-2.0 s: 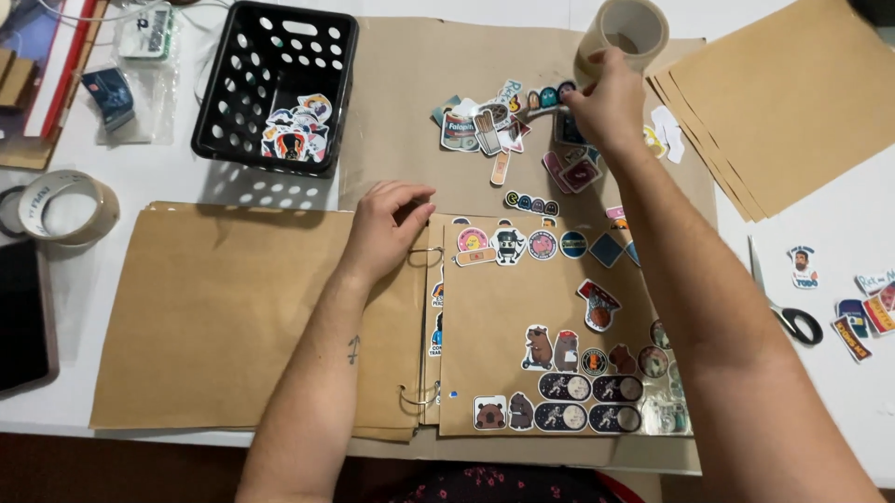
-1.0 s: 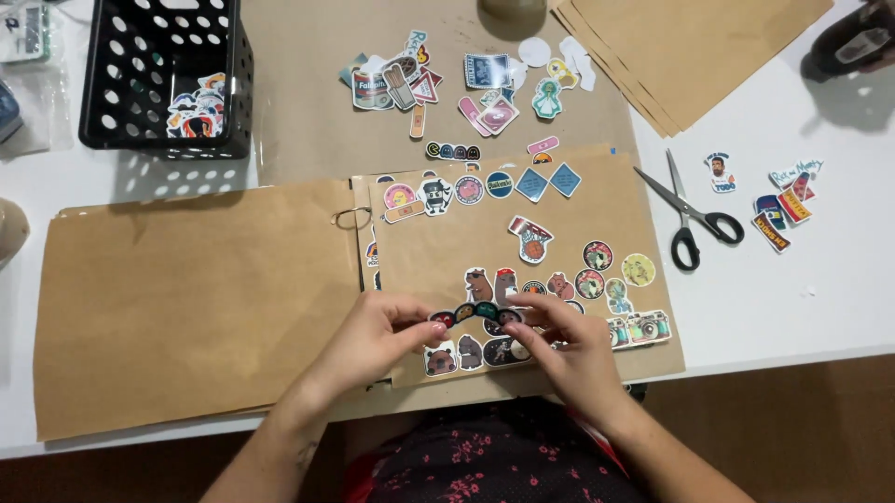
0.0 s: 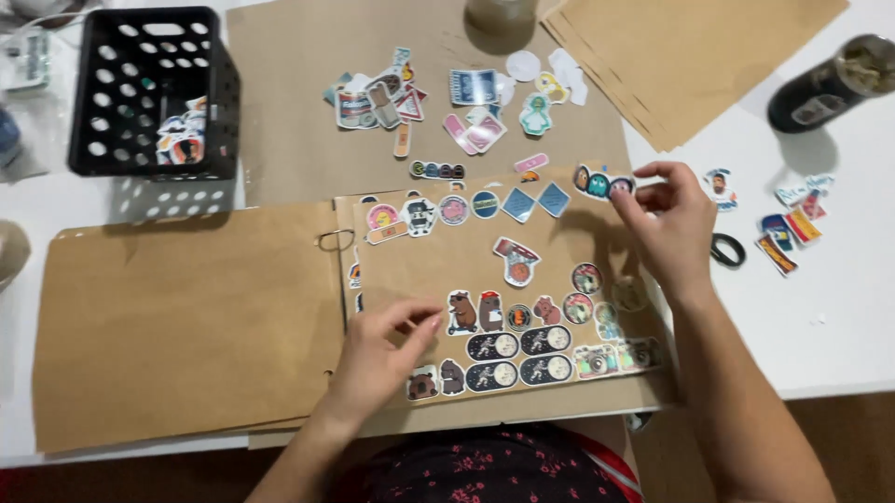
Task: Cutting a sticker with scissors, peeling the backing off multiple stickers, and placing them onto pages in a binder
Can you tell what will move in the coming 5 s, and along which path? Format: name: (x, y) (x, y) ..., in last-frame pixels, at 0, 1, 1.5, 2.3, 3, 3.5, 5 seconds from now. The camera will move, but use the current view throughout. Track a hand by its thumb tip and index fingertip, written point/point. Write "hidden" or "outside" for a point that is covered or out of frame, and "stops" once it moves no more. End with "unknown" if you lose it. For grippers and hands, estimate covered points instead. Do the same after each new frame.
Pac-Man ghosts strip sticker: (603, 183) (413, 250) (414, 253) (403, 265) (406, 264) (404, 266) (415, 277)
black perforated plastic basket: (157, 92) (157, 92) (157, 92) (157, 92) (157, 92) (145, 106) (136, 146)
left hand: (441, 320)/(445, 315) (491, 331)/(441, 260) (492, 329)/(435, 257) (476, 333)/(429, 268) (482, 340)/(433, 268) (486, 344)/(430, 269) (514, 455)/(530, 436)
right hand: (613, 195)/(629, 179) (448, 253)/(455, 245) (554, 94)/(559, 100) (231, 120)/(251, 134) (181, 101)/(199, 109) (153, 94)/(171, 101) outside/(536, 482)

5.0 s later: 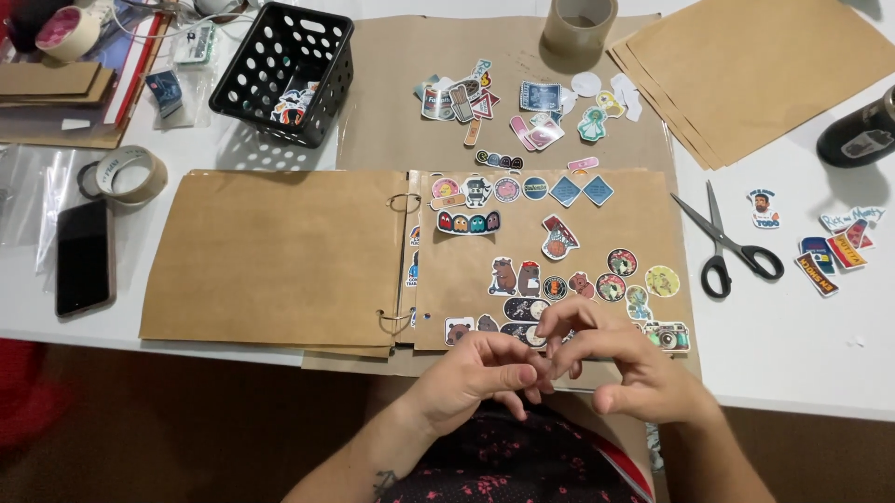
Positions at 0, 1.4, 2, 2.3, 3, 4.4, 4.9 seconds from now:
black-handled scissors: (722, 243) (725, 243) (754, 282) (586, 420) (575, 408) (734, 285) (734, 285)
small piece of clear tape: (545, 366) (553, 330) (541, 319) (555, 329) (554, 330) (563, 333) (566, 341)
left hand: (535, 373)/(550, 369) (537, 322)/(533, 331) (522, 310)/(519, 322) (529, 312)/(534, 324) (531, 320)/(532, 332) (554, 337)/(557, 325) (520, 348)/(478, 304)
right hand: (604, 402)/(553, 384) (721, 274)/(740, 239) (715, 331)/(732, 300) (563, 480)/(575, 449) (539, 453)/(563, 428) (571, 349)/(571, 340) (581, 346)/(583, 349)

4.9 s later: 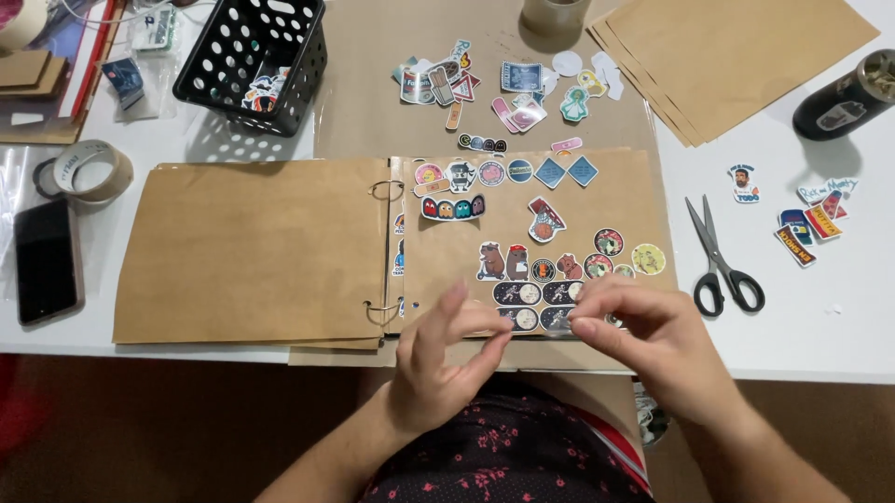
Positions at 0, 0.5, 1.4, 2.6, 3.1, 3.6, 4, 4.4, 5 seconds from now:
black-handled scissors: (717, 260) (717, 260) (717, 260) (717, 260) (714, 259) (742, 267) (658, 356) (580, 404) (582, 387)
small piece of clear tape: (558, 324) (534, 360) (530, 350) (558, 336) (564, 320) (562, 307) (568, 303) (562, 308) (565, 313)
left hand: (512, 334)/(468, 290) (531, 479)/(537, 496) (531, 351)/(501, 244) (548, 340)/(504, 258) (556, 326)/(519, 246) (553, 311)/(510, 231) (558, 307)/(514, 224) (552, 309)/(504, 228) (559, 316)/(516, 236)
right hand: (573, 328)/(575, 332) (546, 357)/(539, 360) (550, 370)/(536, 349) (585, 343)/(592, 299) (695, 306)/(720, 263) (734, 298)/(729, 268) (631, 418)/(611, 343) (536, 440)/(550, 398) (537, 424)/(561, 400)

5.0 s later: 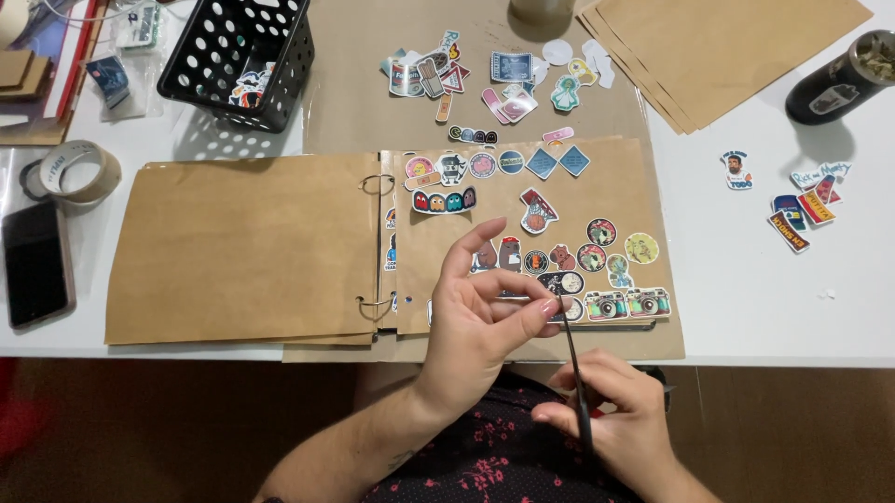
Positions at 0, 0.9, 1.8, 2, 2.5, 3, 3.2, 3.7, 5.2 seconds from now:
Pac-Man ghosts strip sticker: (443, 201) (443, 201) (443, 201) (443, 201) (443, 201) (443, 201) (443, 201) (438, 203) (429, 379)
black-handled scissors: (576, 377) (612, 415) (611, 411) (608, 404) (611, 398) (713, 278) (708, 260) (714, 270) (714, 270)
small piece of clear tape: (558, 303) (570, 319) (566, 312) (568, 309) (566, 311) hidden hidden hidden hidden
left hand: (551, 306)/(507, 227) (552, 317)/(522, 219) (550, 307)/(533, 225) (555, 315)/(536, 226) (558, 315)/(528, 227) (369, 294)/(301, 235) (364, 294)/(293, 234) (353, 288)/(284, 233) (430, 401)/(244, 401)
right hand: (533, 416)/(557, 391) (663, 480)/(607, 469) (672, 467)/(611, 465) (668, 463)/(613, 460) (670, 462)/(615, 450) (713, 310)/(718, 275) (669, 259)/(671, 243) (428, 213)/(431, 180) (458, 373)/(454, 365)

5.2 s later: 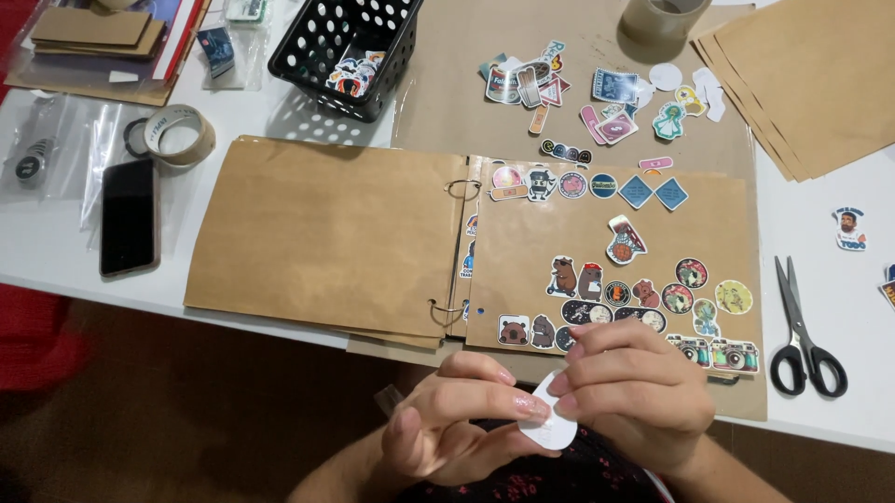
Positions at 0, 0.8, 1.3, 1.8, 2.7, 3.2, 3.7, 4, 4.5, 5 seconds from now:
Pac-Man ghosts strip sticker: (548, 416) (591, 392) (592, 354) (588, 355) (504, 382) (537, 331) (602, 191) (557, 206) (548, 248) (556, 220)
orange bandage sticker: (509, 191) (509, 191) (509, 191) (509, 191) (509, 191) (509, 191) (520, 176) (517, 173) (519, 204) (518, 145)
left hand: (540, 437)/(402, 422) (552, 421)/(413, 298) (563, 385)/(506, 258) (566, 372)/(512, 261) (541, 344)/(502, 266) (523, 309)/(464, 230) (506, 253)/(516, 163) (498, 194)/(512, 134) (502, 199)/(520, 121) (506, 141)/(507, 56)
right hand: (571, 412)/(562, 401) (601, 384)/(600, 384) (605, 342)/(614, 349) (593, 342)/(602, 352) (553, 362)/(556, 358) (583, 308)/(584, 303) (611, 198)/(612, 193) (580, 218)/(579, 203) (557, 260)/(555, 245) (574, 230)/(585, 217)

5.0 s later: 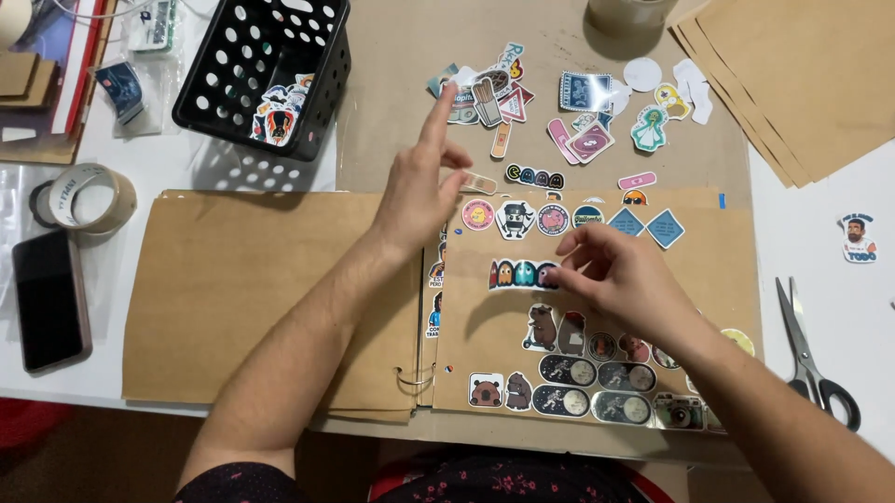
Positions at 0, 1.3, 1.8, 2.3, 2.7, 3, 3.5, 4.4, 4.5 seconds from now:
Pac-Man ghosts strip sticker: (524, 275) (501, 254) stops
left hand: (461, 183)/(448, 90) (478, 300)/(457, 230) (479, 301)/(453, 226) (478, 297)/(451, 226) (477, 296)/(456, 226) (474, 294)/(472, 239) (466, 296)/(481, 241) (546, 479)/(555, 480) (550, 493)/(559, 495)
right hand: (547, 281)/(559, 263) (539, 262)/(544, 241) (537, 256)/(541, 239) (540, 253)/(549, 242) (559, 278)/(551, 273) (605, 242)/(572, 233) (626, 311)/(598, 294) (590, 399)/(544, 393) (584, 402)/(549, 395)

